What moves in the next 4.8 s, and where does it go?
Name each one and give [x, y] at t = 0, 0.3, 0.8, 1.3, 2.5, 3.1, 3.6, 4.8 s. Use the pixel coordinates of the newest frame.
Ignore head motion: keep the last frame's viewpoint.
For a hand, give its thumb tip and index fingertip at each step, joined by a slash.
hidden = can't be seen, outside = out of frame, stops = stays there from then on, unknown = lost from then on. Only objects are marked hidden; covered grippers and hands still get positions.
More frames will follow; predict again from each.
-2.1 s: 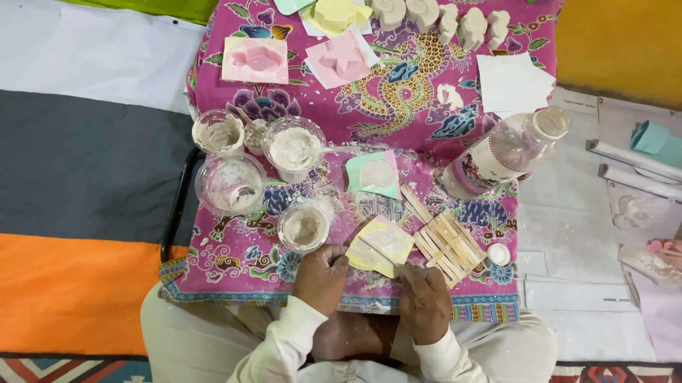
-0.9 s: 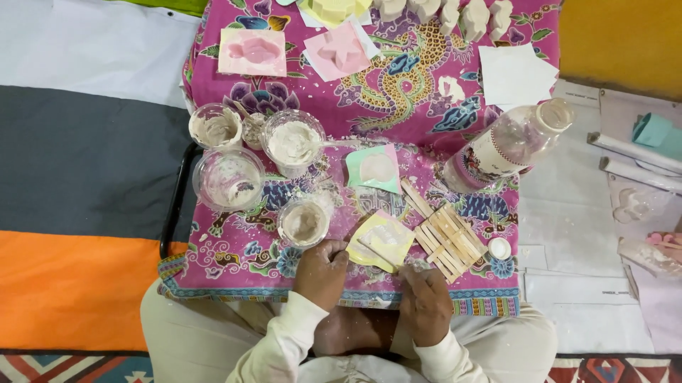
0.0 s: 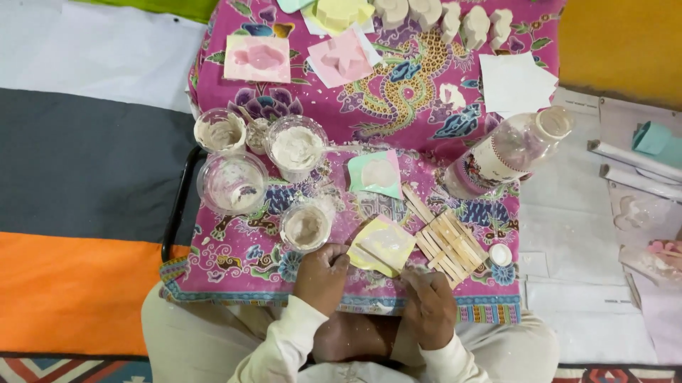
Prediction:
wooden craft stick: [380, 257] [405, 242] [390, 250] [397, 241] [374, 257] [374, 265] [376, 257] [425, 246]
right hand: [407, 285]/[404, 271] [429, 275]/[426, 263] [407, 285]/[404, 272] [420, 275]/[417, 261] [404, 290]/[394, 274] [397, 291]/[396, 281] [405, 289]/[398, 274] [441, 272]/[440, 260]

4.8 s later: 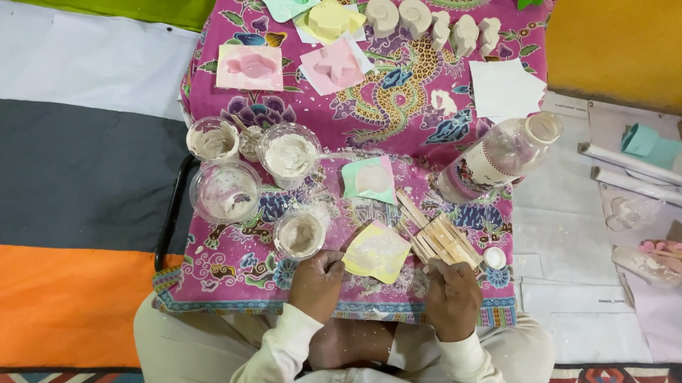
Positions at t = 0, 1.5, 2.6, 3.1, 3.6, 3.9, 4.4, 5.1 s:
wooden craft stick: [418, 248] [308, 232] [312, 238] stops
yellow plaster-filled mold: [376, 252] [349, 267] [380, 255] [381, 256] [392, 259] stops
mint green shell mold: [369, 179] [369, 179] [369, 179] [372, 181] [410, 225] [405, 312] [399, 295] [351, 312]
left hand: [339, 266]/[344, 260] [339, 272]/[347, 262] [343, 272]/[346, 260] [346, 273]/[349, 261] [361, 301]/[357, 279] [368, 279]/[415, 282] [367, 281]/[389, 253] [325, 312]/[347, 294]
right hand: [434, 273]/[431, 261] [343, 239]/[324, 223] [420, 201]/[412, 199] [399, 176]/[392, 176] [445, 213]/[437, 208] [423, 282]/[420, 292] [537, 82]/[548, 88] [504, 76]/[511, 68]

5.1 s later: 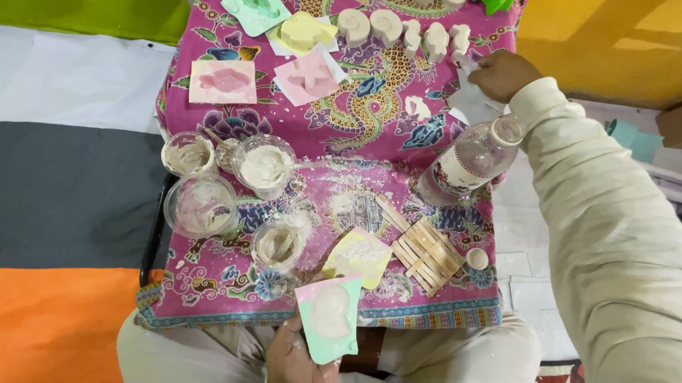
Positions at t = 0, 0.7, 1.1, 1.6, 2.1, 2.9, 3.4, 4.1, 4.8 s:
mint green shell mold: [329, 317] [355, 307] [338, 337] [386, 293] [367, 298] [364, 288] [401, 76] [375, 76] [374, 71]
white paper square: [472, 90] [408, 233] [354, 320] [362, 329] [369, 337] [350, 322] [377, 92] [354, 79] [349, 74]
left hand: [304, 319]/[327, 299] [312, 286]/[355, 271] [317, 278]/[355, 271] [346, 301]/[384, 298] [365, 310]/[367, 311] [356, 305]/[343, 279] [335, 293]/[330, 286] [335, 302]/[325, 295] [299, 277]/[270, 275]
right hand: [472, 79]/[479, 71] [455, 252]/[409, 225] [404, 358]/[350, 327] [399, 309]/[387, 290] [380, 315]/[370, 287] [382, 291]/[373, 266] [416, 74]/[423, 67] [386, 73]/[408, 85] [383, 74]/[390, 66]

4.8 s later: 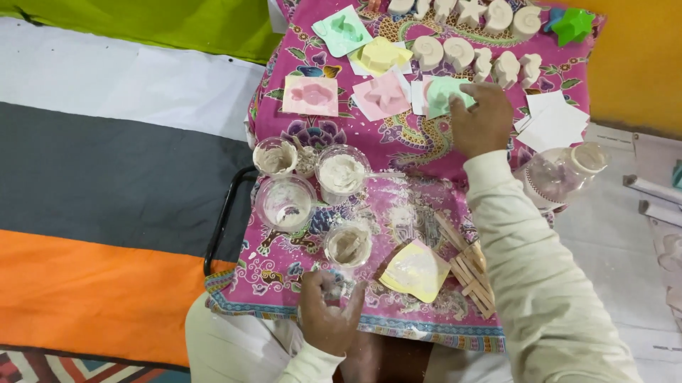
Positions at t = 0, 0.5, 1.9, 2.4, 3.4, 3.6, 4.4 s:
wooden craft stick: hidden [375, 247] [381, 275] [375, 278] [376, 288] stops
small clear plastic mixing cup: [347, 245] [352, 262] [368, 284] stops
left hand: [360, 285]/[335, 279] [367, 263]/[342, 236] [370, 295]/[367, 258] [373, 291]/[369, 262] [372, 297]/[371, 265] [374, 295]/[370, 263] [374, 291]/[370, 267]
right hand: [455, 99]/[462, 92] [373, 254]/[370, 242] [398, 294]/[386, 280] [390, 298]/[376, 280] [394, 307]/[380, 293] [395, 303]/[384, 295] [393, 303]/[380, 290]

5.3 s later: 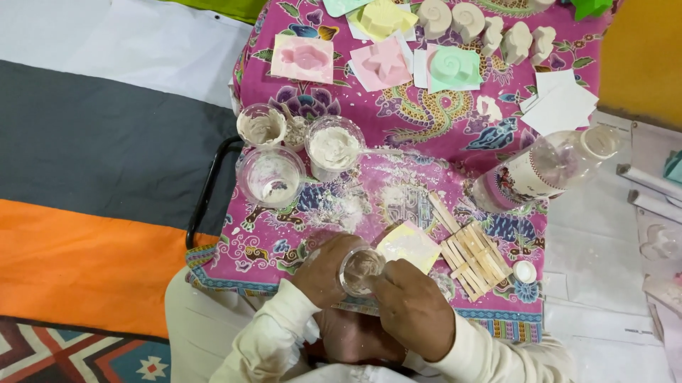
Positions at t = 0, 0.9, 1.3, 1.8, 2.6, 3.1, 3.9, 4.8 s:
wooden craft stick: [369, 273] [358, 294] [370, 269] [371, 270] [362, 263] [468, 238] hidden hidden
small clear plastic mixing cup: [362, 271] [362, 277] [358, 271] [362, 271] [358, 269] [327, 237] [308, 233] [308, 233]
left hand: [369, 276]/[366, 247] [363, 291]/[365, 251] [362, 275]/[364, 246] [360, 277]/[363, 245] [361, 288]/[358, 240] [353, 251]/[312, 218] [342, 293]/[324, 286] [394, 256]/[387, 255]
right hand: [381, 290]/[364, 279] [369, 320]/[363, 312] [384, 296]/[372, 275] [380, 290]/[366, 277] [370, 273]/[367, 267] [477, 243]/[475, 258] [475, 291]/[467, 288] [497, 255]/[505, 245]

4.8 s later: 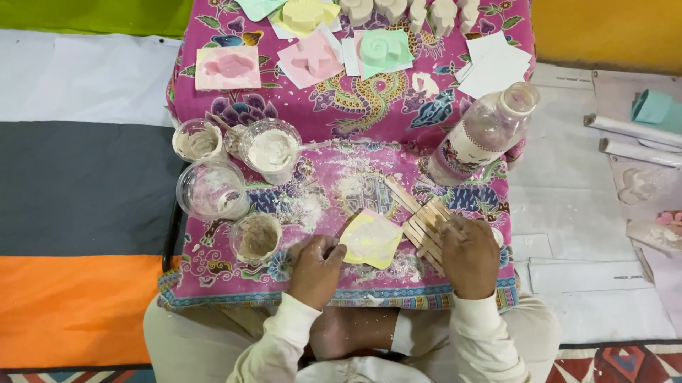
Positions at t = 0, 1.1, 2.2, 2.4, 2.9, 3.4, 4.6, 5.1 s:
woven popsicle-stick fan: [429, 231] [417, 228] [438, 216] [444, 220] [410, 237] [397, 267] [396, 267] [433, 224]
left hand: [345, 247]/[342, 247] [329, 251]/[316, 230] [334, 261]/[335, 245] [332, 260]/[333, 240] [331, 257]/[332, 242] stops
right hand: [447, 229]/[454, 218] [452, 261]/[449, 241] [459, 259]/[467, 254] [459, 260]/[469, 253] [452, 271]/[456, 260] [451, 275]/[453, 269] [447, 273]/[450, 265] [458, 258]/[462, 250]

